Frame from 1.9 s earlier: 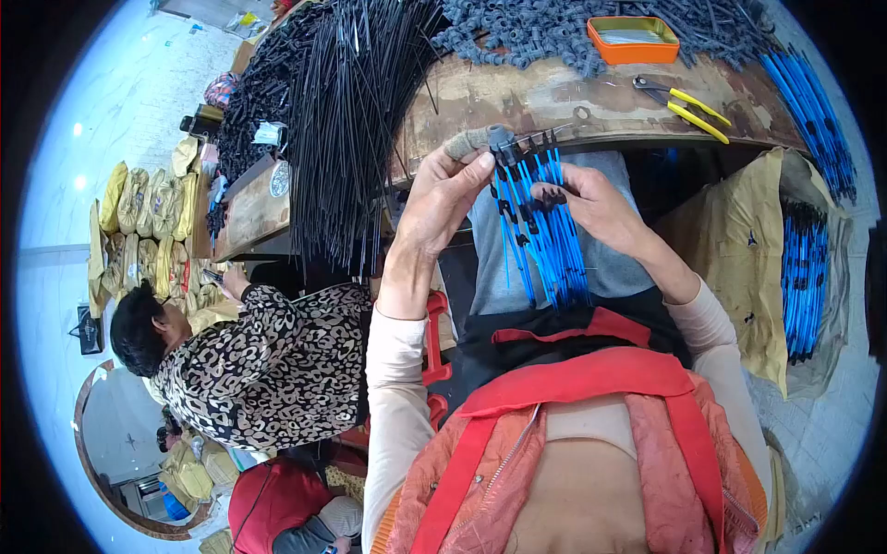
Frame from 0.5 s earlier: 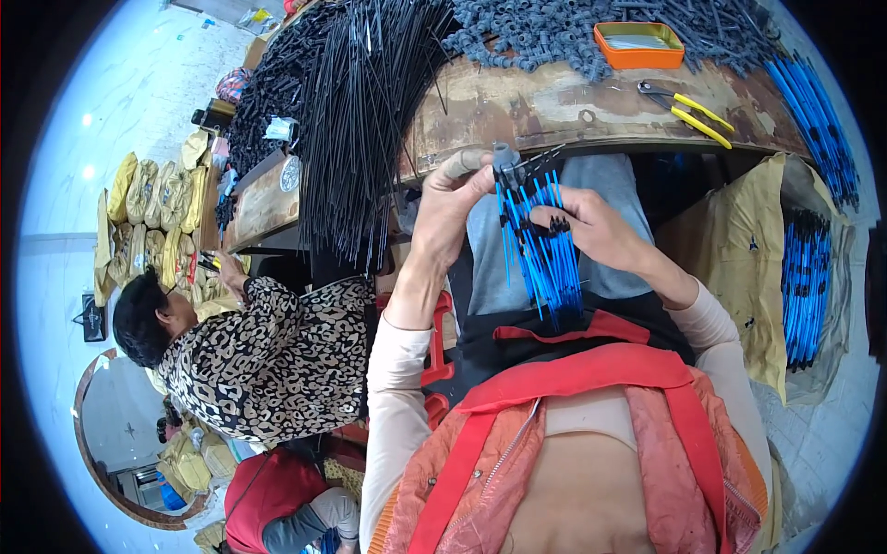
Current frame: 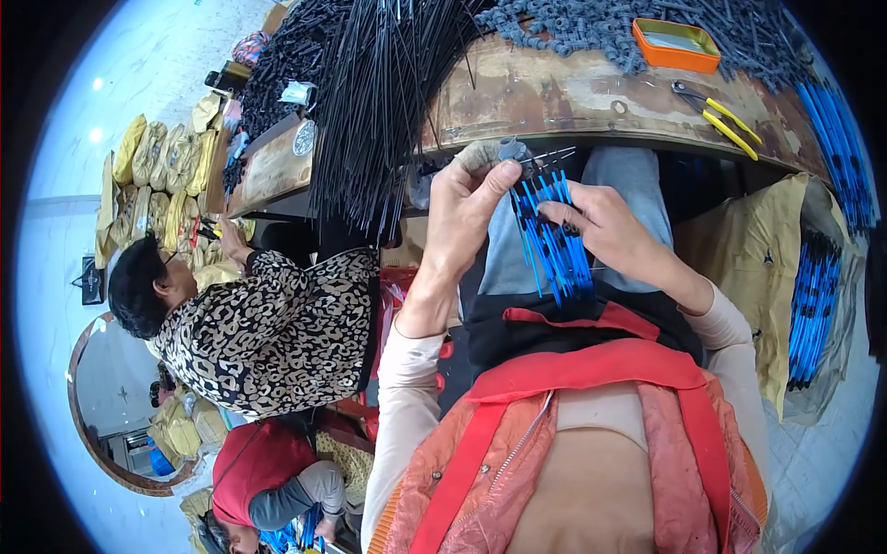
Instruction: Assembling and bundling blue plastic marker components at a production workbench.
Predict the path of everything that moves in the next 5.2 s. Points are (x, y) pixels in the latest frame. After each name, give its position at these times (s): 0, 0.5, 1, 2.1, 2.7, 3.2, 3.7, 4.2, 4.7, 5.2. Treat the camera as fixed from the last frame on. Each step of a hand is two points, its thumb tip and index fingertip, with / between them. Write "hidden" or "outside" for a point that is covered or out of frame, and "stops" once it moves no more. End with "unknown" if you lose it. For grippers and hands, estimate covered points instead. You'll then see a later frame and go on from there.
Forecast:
bundle of blue plastic ribs with black tips: (546, 229) (550, 226) (552, 246) (528, 255) (480, 281) (494, 284) (503, 315) (540, 263) (543, 270) (522, 292)
yellow-handled pliers: (712, 111) (712, 111) (712, 111) (712, 111) (712, 111) (712, 111) (712, 111) (704, 94) (637, 194) (582, 193)
left hand: (513, 165)/(518, 153) (520, 154)/(538, 150) (537, 175)/(529, 154) (505, 193)/(502, 176) (469, 253)/(455, 226) (486, 233)/(475, 225) (491, 282)/(489, 275) (556, 224)/(547, 220) (566, 221)/(562, 220) (548, 244)/(540, 236)
right hand: (545, 209)/(551, 218) (541, 207)/(543, 223) (537, 222)/(543, 234) (531, 239)/(539, 241) (487, 262)/(481, 255) (496, 262)/(501, 257) (618, 226)/(630, 224) (709, 107)/(714, 107) (623, 198)/(594, 156) (616, 195)/(550, 178)

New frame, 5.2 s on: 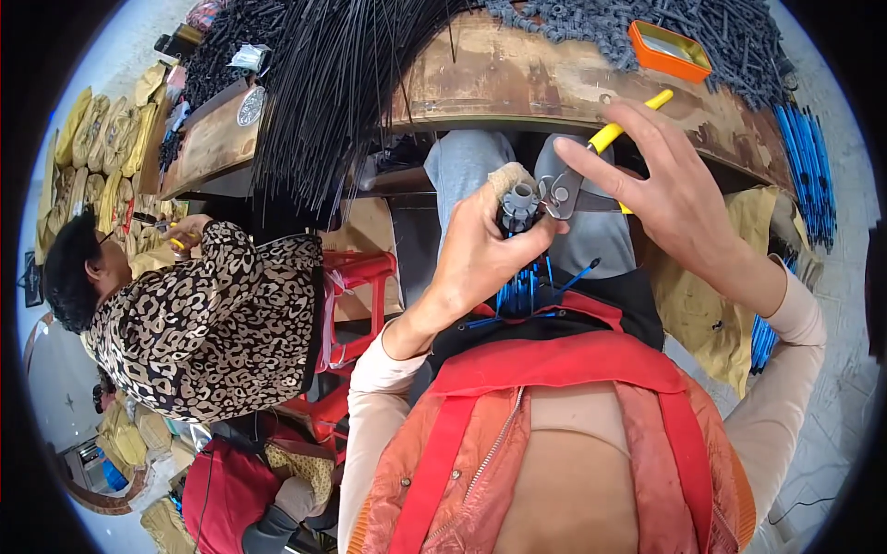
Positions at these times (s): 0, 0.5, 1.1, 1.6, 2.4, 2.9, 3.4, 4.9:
bundle of blue plastic ribs with black tips: (521, 274) (531, 271) (530, 270) (546, 259) (541, 260) (543, 274) (555, 281) (525, 270)
yellow-handled pliers: (599, 169) (620, 190) (629, 208) (636, 208) (632, 217) (640, 240) (664, 241) (626, 228)
left hand: (553, 221)/(545, 212) (561, 226)/(552, 215) (567, 221)/(572, 173) (600, 230)/(590, 180) (595, 232)/(589, 192) (598, 242)/(589, 217) (611, 264)/(605, 231) (552, 242)/(561, 204)
right hand: (629, 176)/(570, 148) (647, 187)/(603, 154) (664, 230)/(644, 175) (657, 227)/(645, 173) (645, 249)/(639, 203) (642, 255)/(646, 272) (659, 261)/(688, 280) (641, 239)/(611, 203)

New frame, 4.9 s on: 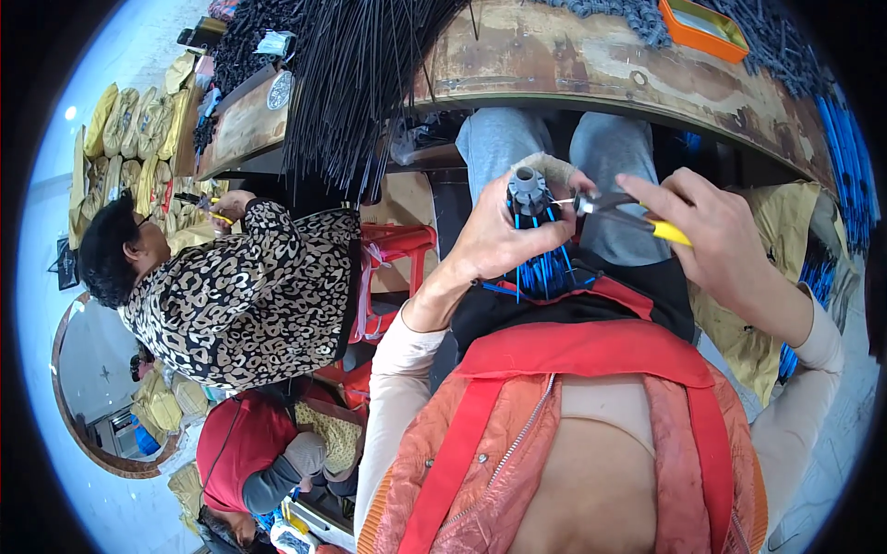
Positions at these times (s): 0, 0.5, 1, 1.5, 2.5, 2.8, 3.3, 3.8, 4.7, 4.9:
bundle of blue plastic ribs with black tips: (541, 256) (544, 256) (552, 264) (554, 270) (533, 262) (531, 270) (527, 282) (505, 291) (564, 194) (541, 192)
yellow-handled pliers: (646, 219) (632, 221) (642, 255) (645, 259) (625, 214) (614, 241) (618, 267) (595, 289) (656, 131) (618, 127)
left hand: (568, 229)/(579, 190) (581, 232)/(586, 190) (601, 261)/(610, 192) (607, 272)/(612, 204) (588, 242)/(587, 193) (577, 253)/(571, 209) (579, 268)/(559, 231) (559, 255)/(546, 234) (605, 164)/(592, 154) (562, 118)/(554, 92)
right hand: (663, 230)/(632, 191) (651, 236)/(615, 186) (654, 299)/(646, 239) (652, 301)/(644, 260) (652, 267)/(645, 218) (620, 265)/(627, 254) (619, 279)/(658, 313) (613, 300)/(664, 299) (652, 170)/(671, 171) (628, 154)/(638, 130)

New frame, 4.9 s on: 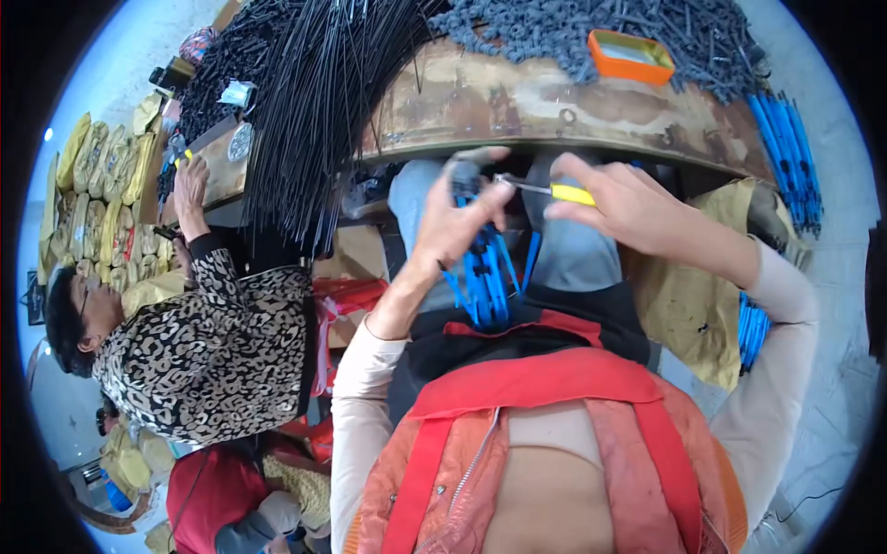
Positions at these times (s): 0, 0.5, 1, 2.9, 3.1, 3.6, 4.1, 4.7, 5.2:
bundle of blue plastic ribs with black tips: (481, 260) (501, 251) (523, 310) (470, 356) (460, 358) (464, 353) (479, 330) (481, 301) (497, 262)
yellow-handled pliers: (554, 193) (619, 107) stops
left hand: (500, 186)/(495, 158) (355, 164)/(382, 158) (423, 241)/(469, 245) (462, 345)/(459, 335) (444, 346)/(453, 344) (447, 341)/(452, 350) (454, 303)/(461, 307) (449, 363)/(461, 285) (486, 281)/(485, 249)
right hand: (569, 215)/(582, 188) (550, 240)/(536, 171) (541, 327)/(555, 288) (493, 355)/(483, 334) (485, 351)/(474, 331) (492, 368)/(473, 347) (499, 332)/(497, 309) (500, 291)/(493, 279) (508, 266)/(500, 248)

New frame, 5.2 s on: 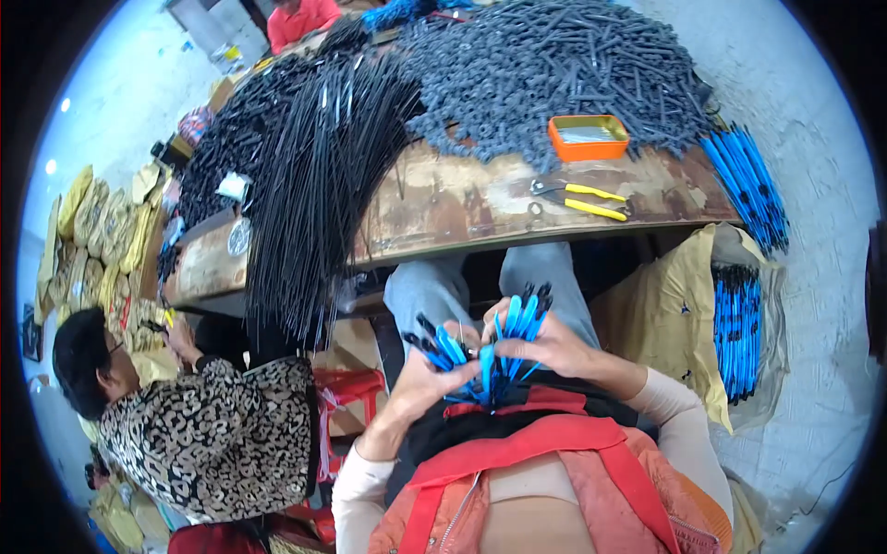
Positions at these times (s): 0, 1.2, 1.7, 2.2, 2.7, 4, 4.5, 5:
bundle of blue plastic ribs with black tips: (488, 353) (517, 329) (501, 395) (509, 397) (516, 402) (500, 411) (488, 408) (514, 426)
grey notched plastic hub: hidden hidden (490, 353) (499, 371) (504, 371) (495, 404) (486, 401) (513, 415)
left hand: (481, 369)/(477, 344) (491, 351)/(504, 334) (486, 411)/(487, 393) (496, 411)/(492, 390) (499, 414)/(498, 395) (491, 422)/(484, 397) (486, 420)/(480, 397) (484, 418)/(497, 405)
right hand: (497, 355)/(489, 342) (608, 72)/(607, 62) (495, 352)/(496, 348) (499, 353)/(499, 359) (507, 359)/(504, 356) (496, 402)/(487, 394) (497, 429)/(485, 394) (517, 435)/(515, 408)

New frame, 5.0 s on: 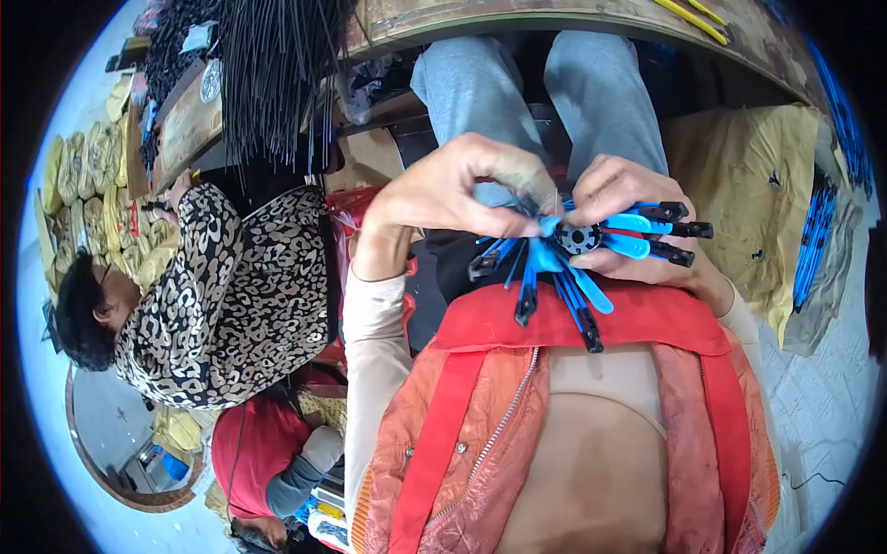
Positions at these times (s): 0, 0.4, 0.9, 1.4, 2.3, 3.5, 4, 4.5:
bundle of blue plastic ribs with black tips: (575, 253) (575, 241) (576, 260) (572, 307) (573, 149) (594, 220) (567, 214) (554, 197)
yellow-handled pliers: (682, 10) (682, 10) (682, 10) (682, 10) (682, 10) (682, 10) (682, 10) (701, 23)
grey notched plastic hub: (577, 237) (576, 222) (578, 250) (573, 299) (581, 114) (586, 217) (557, 211) (534, 197)
left hand: (529, 237)/(548, 217) (535, 231)/(544, 207) (544, 255)/(551, 228) (547, 306)/(536, 268) (556, 189)/(525, 134) (606, 242)/(594, 208) (593, 224)/(584, 204) (587, 206)/(572, 189)
right hand: (580, 271)/(581, 224) (580, 255)/(580, 206) (589, 278)/(576, 235) (596, 318)/(567, 290) (579, 136)/(589, 96) (596, 239)/(591, 224) (681, 179)/(679, 169) (714, 50)/(712, 17)

